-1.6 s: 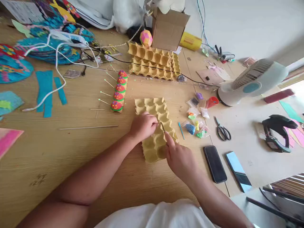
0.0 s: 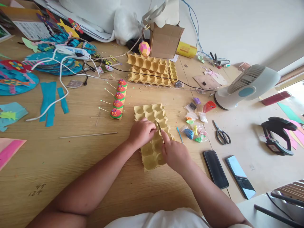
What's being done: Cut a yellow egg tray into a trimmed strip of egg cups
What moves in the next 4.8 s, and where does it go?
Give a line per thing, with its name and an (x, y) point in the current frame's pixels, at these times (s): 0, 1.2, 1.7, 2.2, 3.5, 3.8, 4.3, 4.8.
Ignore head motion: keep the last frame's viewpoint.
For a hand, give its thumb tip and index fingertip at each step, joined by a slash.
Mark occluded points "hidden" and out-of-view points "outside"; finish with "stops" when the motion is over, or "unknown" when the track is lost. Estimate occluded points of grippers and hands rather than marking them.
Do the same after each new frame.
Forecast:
red-handled knife: (160, 130) (161, 132) (163, 136) (161, 132) (163, 136) (163, 136) (162, 135) (161, 131)

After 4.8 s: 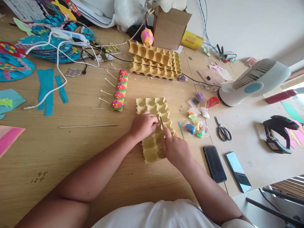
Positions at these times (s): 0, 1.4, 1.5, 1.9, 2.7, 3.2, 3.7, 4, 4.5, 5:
red-handled knife: (162, 125) (163, 125) (162, 125) (164, 128) (165, 130) (163, 125) (163, 126) (162, 124) (168, 131) (167, 133)

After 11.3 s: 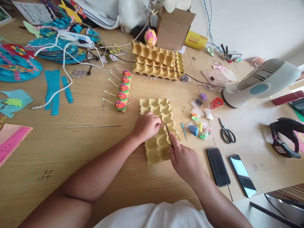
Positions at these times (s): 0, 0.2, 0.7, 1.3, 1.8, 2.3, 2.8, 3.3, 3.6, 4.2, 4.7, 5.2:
red-handled knife: (169, 132) (167, 129) (167, 127) (166, 125) (166, 127) (167, 131) (166, 126) (168, 130) (166, 126) (170, 133) (170, 133) (168, 132)
right hand: (172, 147)/(171, 134) (171, 144)/(169, 131) (170, 142)/(169, 130) (169, 141)/(168, 128) (170, 143)/(169, 129) (169, 144)/(169, 131) (170, 142)/(169, 129) (170, 144)/(169, 131) (170, 139)/(168, 127) (175, 147)/(172, 135) stops

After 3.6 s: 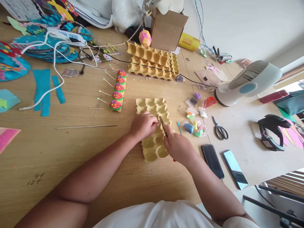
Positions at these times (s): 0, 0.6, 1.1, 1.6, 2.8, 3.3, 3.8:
red-handled knife: (162, 125) (166, 132) (166, 131) (164, 130) (164, 130) (164, 129) (162, 125)
right hand: (166, 137)/(164, 125) (171, 145)/(168, 133) (170, 146)/(168, 133) (169, 145)/(167, 132) (168, 146)/(167, 132) (167, 143)/(166, 130) (166, 140)/(165, 127)

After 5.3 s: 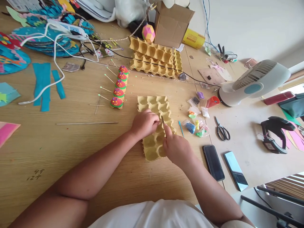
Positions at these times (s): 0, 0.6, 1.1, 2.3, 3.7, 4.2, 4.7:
red-handled knife: (164, 124) (165, 128) (165, 128) (165, 125) (167, 127) (169, 132) (168, 132)
right hand: (166, 139)/(166, 127) (166, 142)/(166, 128) (167, 142)/(166, 129) (167, 140)/(167, 128) (172, 138)/(169, 128) (173, 145)/(171, 133) (172, 145)/(170, 133)

